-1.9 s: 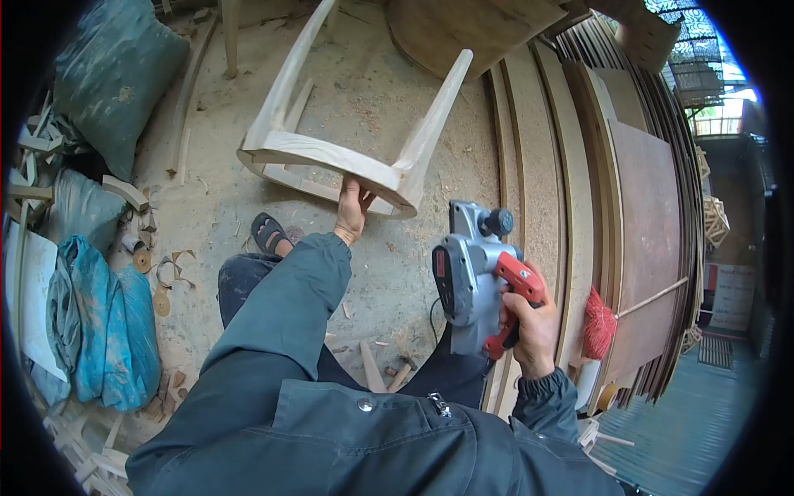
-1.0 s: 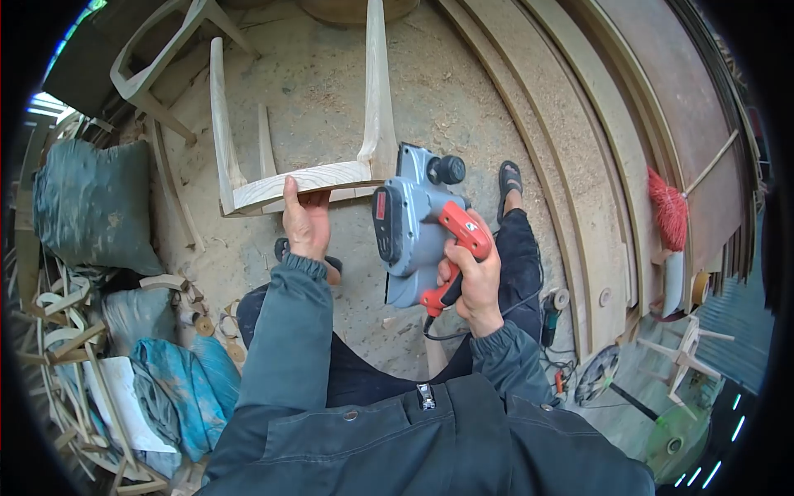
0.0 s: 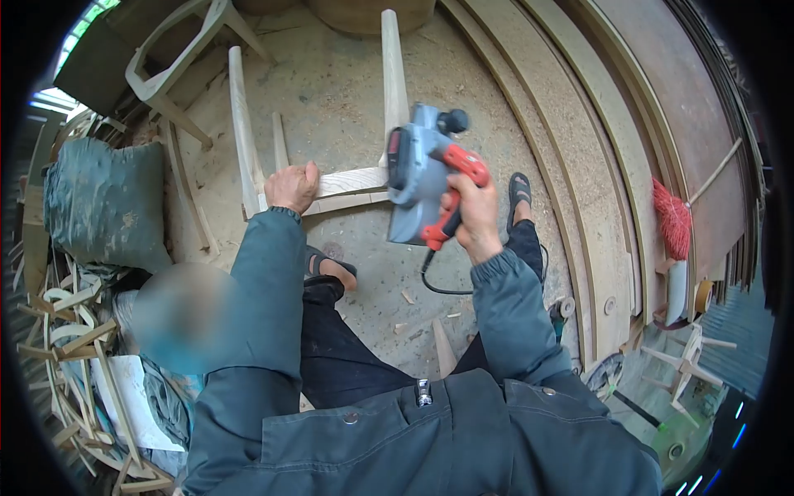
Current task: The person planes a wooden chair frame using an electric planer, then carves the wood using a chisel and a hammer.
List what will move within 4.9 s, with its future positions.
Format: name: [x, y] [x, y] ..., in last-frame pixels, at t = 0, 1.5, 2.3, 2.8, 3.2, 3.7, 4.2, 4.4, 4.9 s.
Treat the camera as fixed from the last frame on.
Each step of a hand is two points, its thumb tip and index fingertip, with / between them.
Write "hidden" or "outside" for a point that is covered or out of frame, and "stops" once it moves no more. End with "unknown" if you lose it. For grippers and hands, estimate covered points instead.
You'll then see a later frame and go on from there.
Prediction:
grey electric planer with red handle: [426, 177] [400, 220] [427, 225] [391, 185] [452, 196] [395, 180] [426, 185] [410, 200] [434, 153]
right hand: [451, 180]/[466, 154] [425, 241]/[444, 208] [449, 246]/[469, 207] [418, 190]/[433, 158] [470, 205]/[486, 172] [423, 187]/[435, 156] [451, 199]/[461, 162] [438, 217]/[447, 185] [457, 172]/[465, 139]

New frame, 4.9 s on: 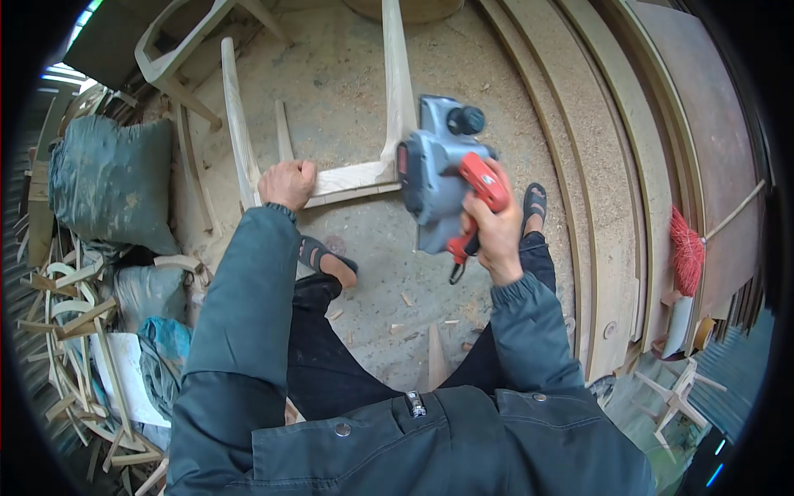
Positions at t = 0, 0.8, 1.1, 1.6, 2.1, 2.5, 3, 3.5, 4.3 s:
pale wooden chair frame: [333, 180] [333, 182] [332, 177] [331, 179] [330, 179] [331, 178] [334, 179] [441, 176] [441, 151]
grey electric planer with red handle: [444, 175] [418, 187] [430, 181] [399, 193] [417, 217] [371, 208] [462, 207] [536, 227] [458, 146]
left hand: [306, 163]/[304, 170] [308, 166]/[308, 172] [306, 165]/[305, 171] [305, 162]/[307, 171] [302, 161]/[301, 174] [305, 161]/[306, 171] [320, 202]/[321, 170] [421, 219]/[413, 193] [402, 229]/[401, 191]
right hand: [466, 200]/[481, 161] [453, 208]/[458, 170] [458, 199]/[470, 158] [426, 203]/[448, 167] [441, 228]/[472, 187] [391, 212]/[426, 177] [488, 213]/[506, 192] [556, 238]/[567, 228] [475, 161]/[503, 152]

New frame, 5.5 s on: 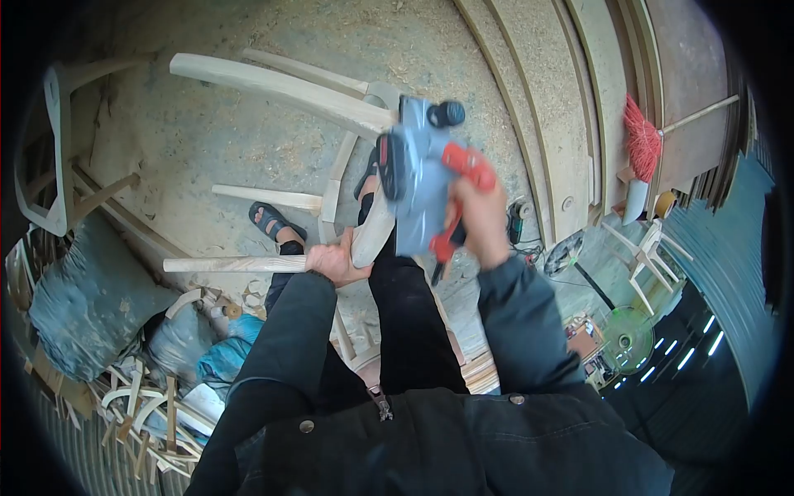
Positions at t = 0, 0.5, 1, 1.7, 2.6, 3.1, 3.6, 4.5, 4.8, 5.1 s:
pale wooden chair frame: [376, 205] [365, 134] [372, 128] [365, 130] [382, 162] [383, 193] [367, 180] [361, 179] [372, 171] [378, 171]
grey electric planer with red handle: [423, 176] [411, 196] [419, 208] [424, 194] [418, 216] [429, 150] [503, 242] [478, 226] [433, 231] [419, 223]
right hand: [453, 189]/[461, 153] [432, 226]/[451, 185] [450, 234]/[464, 189] [453, 219]/[464, 173] [444, 246]/[459, 206] [460, 162]/[463, 118] [511, 255]/[523, 235] [481, 255]/[494, 228] [450, 270]/[465, 235] [437, 260]/[458, 224]

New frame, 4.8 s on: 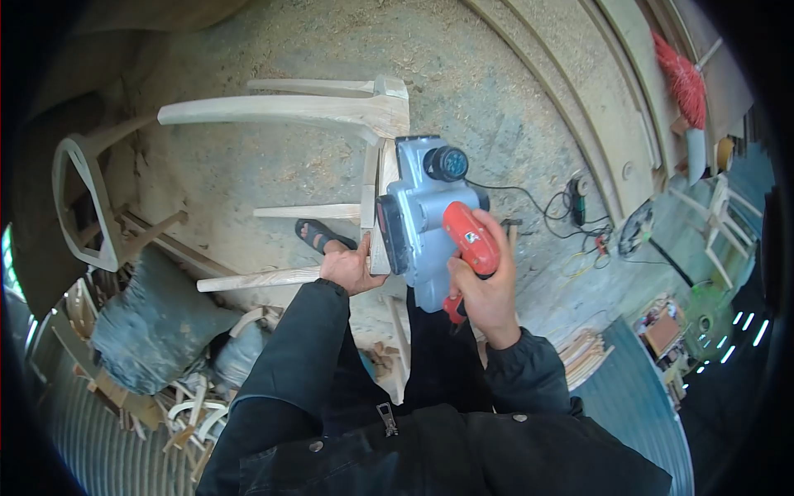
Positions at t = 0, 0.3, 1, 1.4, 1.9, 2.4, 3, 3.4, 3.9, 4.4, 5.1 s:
pale wooden chair frame: [382, 167] [390, 166] [388, 149] [383, 142] [382, 137] [399, 185] [373, 139] [393, 171] [364, 132] [386, 154] [404, 191]
grey electric planer with red handle: [429, 219] [414, 213] [413, 198] [389, 192] [391, 199] [393, 133] [400, 172] [439, 137] [397, 175] [410, 194] [521, 159]
left hand: [383, 278]/[364, 231] [383, 278]/[360, 233] [383, 276]/[361, 232] [380, 276]/[360, 234] [379, 276]/[359, 235] [380, 277]/[360, 231] [380, 277]/[361, 234] [381, 276]/[361, 233] [380, 278]/[360, 236] [379, 278]/[358, 234] [397, 294]/[380, 249]
right hand: [457, 264]/[472, 218] [440, 253]/[462, 206] [441, 229]/[459, 176] [407, 222]/[435, 177] [417, 223]/[444, 165] [428, 130]/[439, 89] [436, 199]/[442, 147] [476, 155]/[474, 103] [429, 204]/[435, 145] [445, 220]/[453, 159] [553, 186]/[563, 134]

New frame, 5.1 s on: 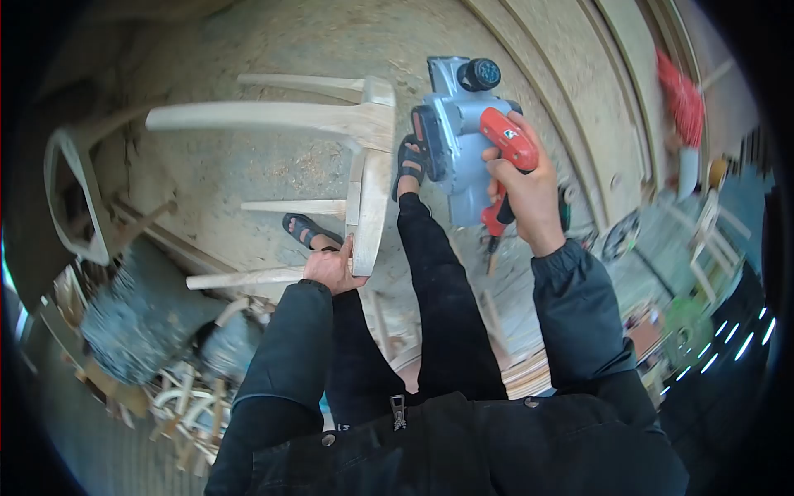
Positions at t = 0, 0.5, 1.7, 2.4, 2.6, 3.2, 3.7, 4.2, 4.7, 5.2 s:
pale wooden chair frame: [372, 180] [312, 144] [357, 183] [354, 192] [338, 120] [355, 182] [356, 191] [345, 131] [358, 159] [348, 141]
grey electric planer with red handle: [464, 141] [498, 181] [337, 113] [341, 135] [345, 166] [352, 144] [346, 142] [357, 184] [347, 87] [516, 165]
left hand: [365, 277]/[349, 234] [347, 250]/[342, 225] [349, 257]/[330, 218] [346, 257]/[329, 218] [346, 255]/[327, 218] [345, 256]/[326, 219] [346, 254]/[328, 217] [347, 253]/[328, 215] [347, 254]/[329, 215] [376, 223]/[351, 193]
right hand: [494, 164]/[508, 117] [505, 196]/[514, 176] [365, 108]/[366, 75] [363, 138]/[375, 99] [364, 186]/[383, 140] [371, 148]/[393, 103] [368, 142]/[385, 101] [382, 208]/[396, 158] [373, 90]/[371, 53] [525, 171]/[537, 156]

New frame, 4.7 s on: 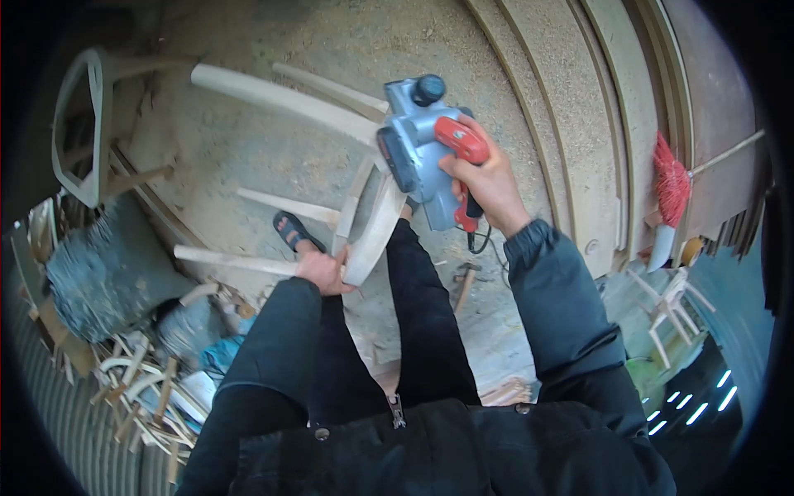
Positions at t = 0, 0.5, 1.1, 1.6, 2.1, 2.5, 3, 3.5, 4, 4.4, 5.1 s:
pale wooden chair frame: [387, 198] [391, 185] [381, 129] [334, 145] [318, 224] [298, 257] [306, 219] [334, 215] [363, 210] [384, 203] [396, 204]
grey electric planer with red handle: [426, 149] [524, 244] [508, 256] [520, 254] [495, 281] [399, 324] [410, 279] [455, 261] [456, 278] [454, 320] [416, 308]
left hand: [352, 285]/[343, 242] [394, 269]/[378, 234] [371, 229]/[362, 207] [324, 263]/[309, 245] [307, 264]/[304, 227] [296, 294]/[279, 262] [235, 256]/[246, 244] [321, 268]/[318, 246] [353, 275]/[346, 267] [325, 267]/[327, 258] [338, 278]/[340, 273]
right hand: [452, 166]/[456, 122] [530, 251]/[543, 239] [512, 271]/[524, 251] [525, 272]/[538, 249] [504, 304]/[533, 273] [417, 353]/[449, 316] [432, 286]/[433, 266] [461, 273]/[474, 248] [460, 288]/[473, 261] [458, 334]/[472, 310] [419, 325]/[436, 313]

